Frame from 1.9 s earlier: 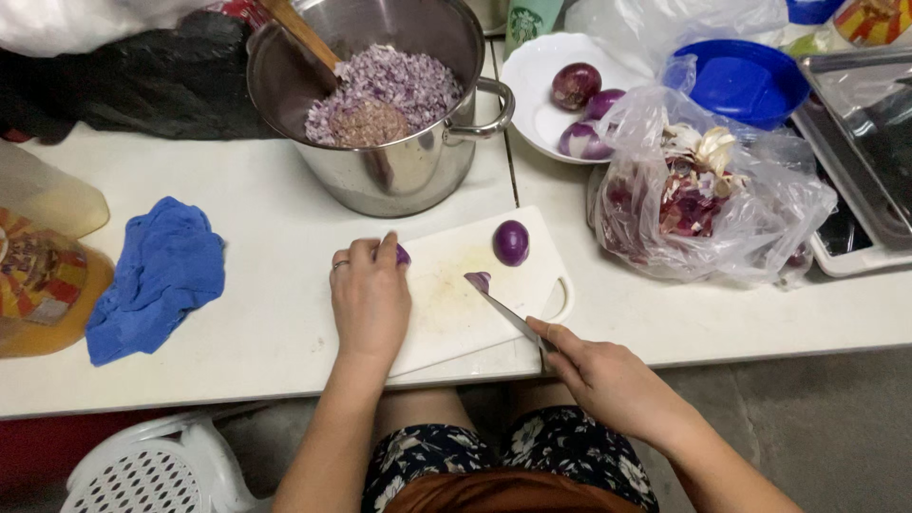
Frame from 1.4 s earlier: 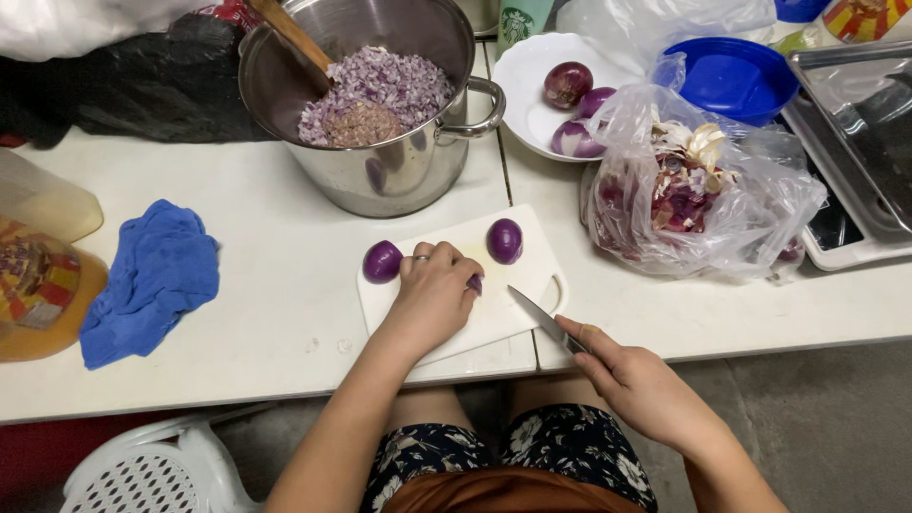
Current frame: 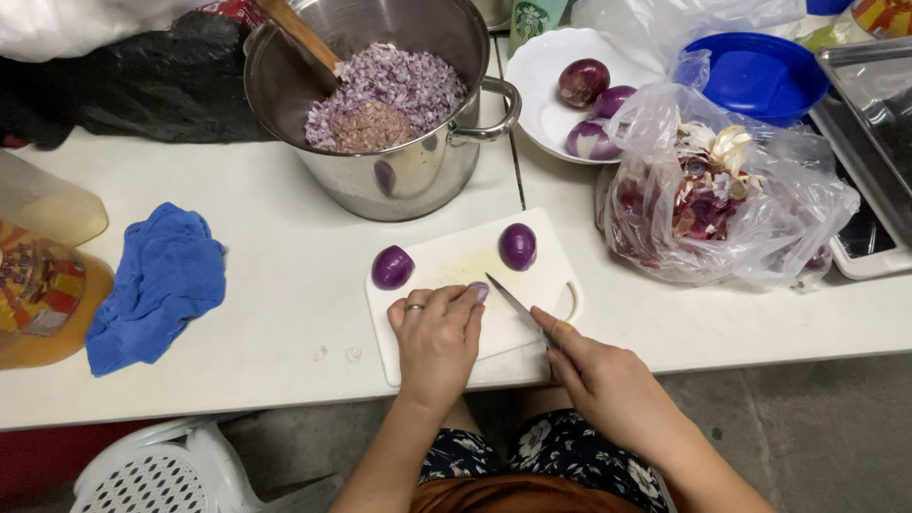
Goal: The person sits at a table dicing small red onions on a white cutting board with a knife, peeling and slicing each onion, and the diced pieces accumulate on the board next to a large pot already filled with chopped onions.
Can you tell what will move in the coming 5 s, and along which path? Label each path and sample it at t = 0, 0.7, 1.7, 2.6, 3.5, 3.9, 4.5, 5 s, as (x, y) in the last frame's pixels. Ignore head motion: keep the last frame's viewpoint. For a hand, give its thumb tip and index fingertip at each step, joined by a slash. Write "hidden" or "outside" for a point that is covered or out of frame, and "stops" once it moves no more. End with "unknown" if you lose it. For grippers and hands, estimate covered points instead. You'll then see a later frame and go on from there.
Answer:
small kitchen knife: (524, 312) (513, 310) (526, 320) (517, 310) (509, 313) (494, 307) (502, 313) (502, 316)
left hand: (482, 307)/(478, 288) (489, 300)/(484, 294) (491, 300)/(486, 295) (484, 300)/(478, 297) (477, 301)/(472, 295) (477, 303)/(473, 296) (476, 304)/(472, 299) (456, 306)/(454, 301)
right hand: (549, 360)/(530, 304) (539, 363)/(521, 304) (558, 366)/(534, 310) (548, 356)/(526, 302) (537, 360)/(519, 308) (515, 350)/(501, 302) (528, 360)/(506, 304) (530, 351)/(508, 307)

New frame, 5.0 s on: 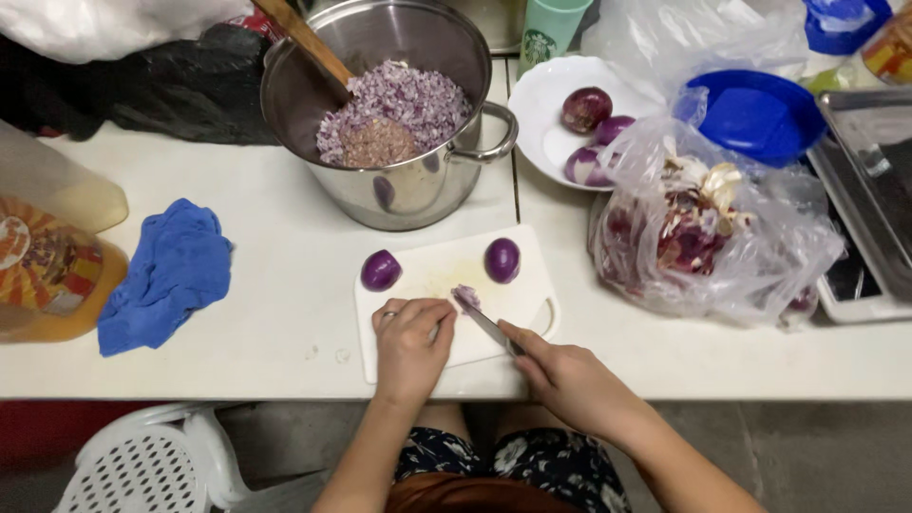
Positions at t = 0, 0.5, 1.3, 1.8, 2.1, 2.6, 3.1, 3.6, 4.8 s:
small kitchen knife: (493, 329) (472, 324) (475, 319) (489, 320) (498, 323) (508, 330) (488, 321) (497, 337) (495, 319)
peeled red onion half: (380, 269) (380, 269) (380, 269) (380, 269) (380, 269) (380, 269) (380, 269) (380, 269) (446, 298)
small red onion piece: (465, 296) (444, 305) (446, 303) (466, 293) (477, 293) (477, 294) (475, 294) (476, 292) hidden
left hand: (450, 315)/(448, 310) (435, 326)/(431, 320) (440, 325)/(438, 318) (457, 311)/(454, 304) (470, 313)/(468, 307) (470, 313)/(468, 309) (464, 311)/(464, 310) (437, 297)/(440, 282) (461, 320)/(457, 293)
right hand: (517, 366)/(500, 321) (500, 355)/(481, 319) (509, 355)/(482, 316) (525, 370)/(502, 320) (533, 373)/(507, 320) (546, 372)/(519, 323) (511, 361)/(495, 314) (528, 373)/(507, 329) (530, 367)/(504, 311)

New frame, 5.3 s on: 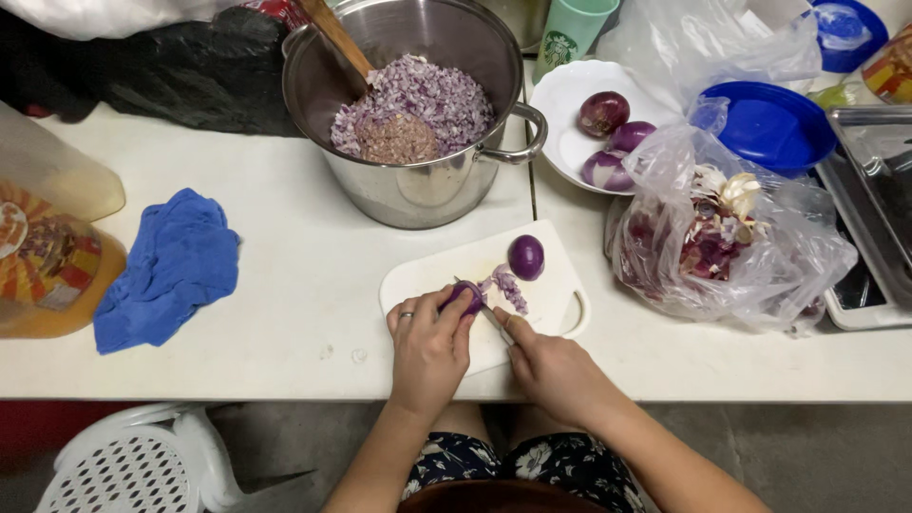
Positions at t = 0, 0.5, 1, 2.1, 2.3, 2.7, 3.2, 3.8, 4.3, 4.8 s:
small kitchen knife: (494, 318) (507, 316) (499, 328) (499, 321) (510, 334) (509, 333) (529, 324) (525, 320) (516, 318) (524, 317)
peeled red onion half: (465, 296) (465, 298) (464, 297) (463, 296) (466, 297) (412, 274) (402, 272) stops
red onion wedge: hidden hidden hidden hidden hidden (461, 282) (464, 302) (472, 304) stops
left hand: (470, 317)/(467, 293) (472, 317)/(469, 293) (475, 327)/(472, 302) (475, 316)/(472, 295) (474, 316)/(471, 294) (408, 274)/(409, 249) (461, 319)/(465, 297) (473, 322)/(474, 299) (480, 318)/(482, 304) (478, 319)/(482, 304)
right hand: (513, 352)/(498, 306) (531, 352)/(539, 336) (510, 357)/(528, 352) (507, 346)/(524, 338) (529, 365)/(545, 363) (533, 361)/(543, 353) (549, 351)/(560, 337) (553, 361)/(535, 315) (560, 364)/(524, 317) (561, 354)/(531, 313)

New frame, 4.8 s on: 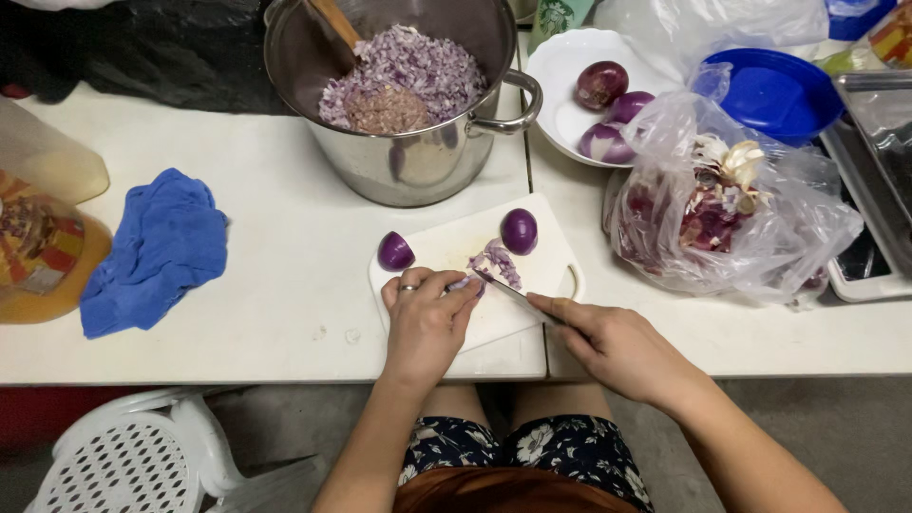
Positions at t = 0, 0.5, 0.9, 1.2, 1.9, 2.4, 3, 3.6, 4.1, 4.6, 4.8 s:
small kitchen knife: (522, 296) (509, 300) (515, 299) (508, 303) (513, 294) (509, 301) (503, 297) (518, 288) (497, 291) (509, 288) (503, 292)
left hand: (475, 300)/(478, 284) (476, 299)/(480, 286) (476, 298)/(478, 283) (478, 300)/(478, 288) (478, 291)/(466, 270) (478, 289)/(472, 279) (477, 290)/(470, 280) (478, 278)/(461, 258) (470, 283)/(466, 275) stops
right hand: (559, 333)/(529, 293) (540, 339)/(512, 296) (552, 338)/(525, 294) (537, 345)/(509, 296) (545, 336)/(516, 287) (531, 333)/(512, 292) (532, 338)/(507, 288) (549, 324)/(527, 279) (522, 324)/(498, 280) (539, 323)/(516, 282) (539, 331)/(506, 284)

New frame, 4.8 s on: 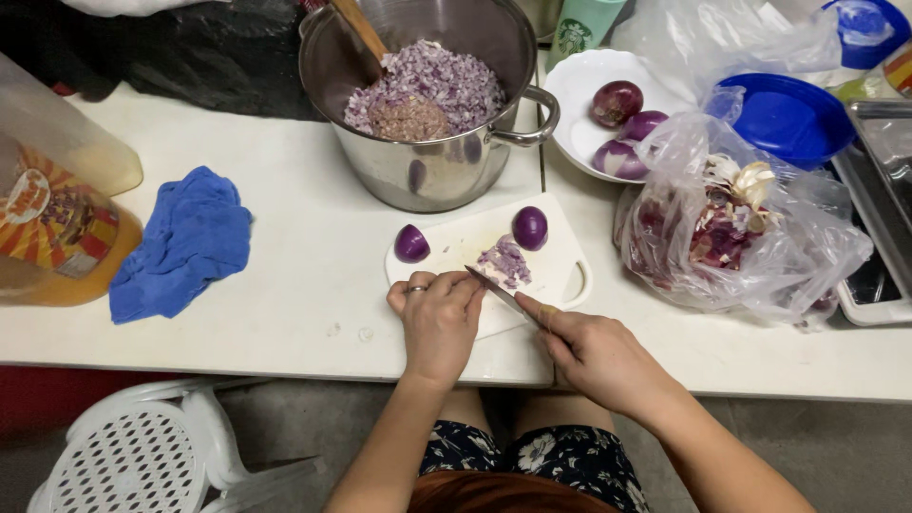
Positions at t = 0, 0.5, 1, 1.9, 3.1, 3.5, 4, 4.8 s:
small kitchen knife: (512, 301) (528, 293) (505, 300) (505, 305) (500, 293) (496, 303) (491, 296) (483, 302)
left hand: (481, 292)/(476, 285) (482, 294)/(478, 286) (483, 293)/(479, 287) (478, 292)/(473, 285) (469, 290)/(467, 285) (467, 285)/(467, 286) (460, 287)/(463, 284) (456, 288)/(460, 288)
right hand: (545, 341)/(515, 293) (559, 341)/(536, 293) (528, 342)/(509, 296) (525, 344)/(509, 298) (527, 343)/(507, 295) (516, 344)/(502, 297) (514, 345)/(499, 296) (503, 340)/(489, 294)

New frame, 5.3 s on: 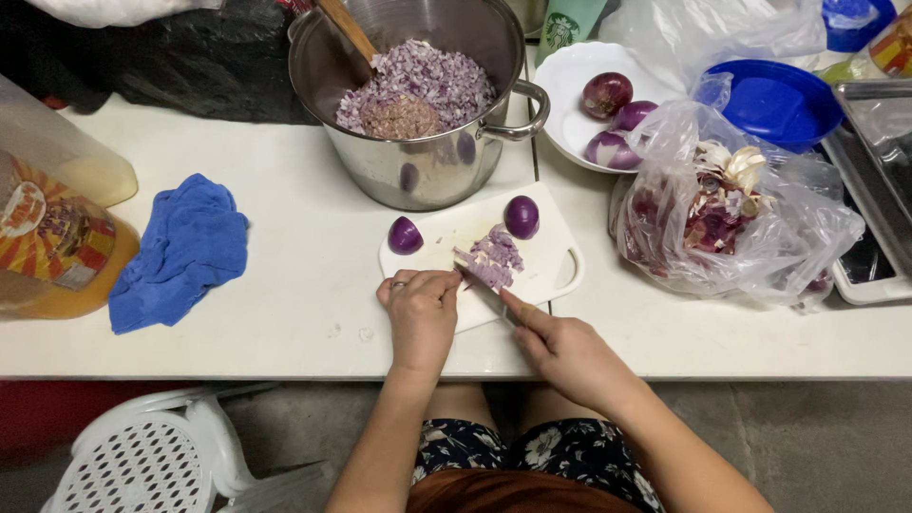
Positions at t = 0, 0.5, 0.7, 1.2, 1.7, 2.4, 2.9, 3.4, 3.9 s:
small kitchen knife: (493, 295) (492, 301) (481, 300) (482, 311) (498, 308) (540, 298) (577, 311) (542, 321) (551, 321)
pile of diced red onion: (493, 258) (493, 258) (493, 258) (493, 258) (478, 265) (515, 275) (519, 284) (518, 281) (512, 281)
white cutting board: (480, 261) (480, 261) (480, 261) (474, 263) (456, 273) (495, 288) stops
left hand: (454, 285)/(457, 283) (455, 289)/(460, 285) (454, 289)/(459, 286) (433, 284)/(438, 277) (427, 304)/(430, 299) (471, 311)/(491, 290) (479, 298)/(498, 266) (478, 328)/(492, 286) (468, 348)/(487, 306)
right hand: (519, 335)/(505, 293) (516, 342)/(504, 299) (499, 339)/(487, 292) (507, 345)/(485, 301) (523, 338)/(500, 303) (563, 329)/(576, 307) (600, 343)/(614, 322) (552, 359)/(551, 316) (574, 360)/(566, 318)

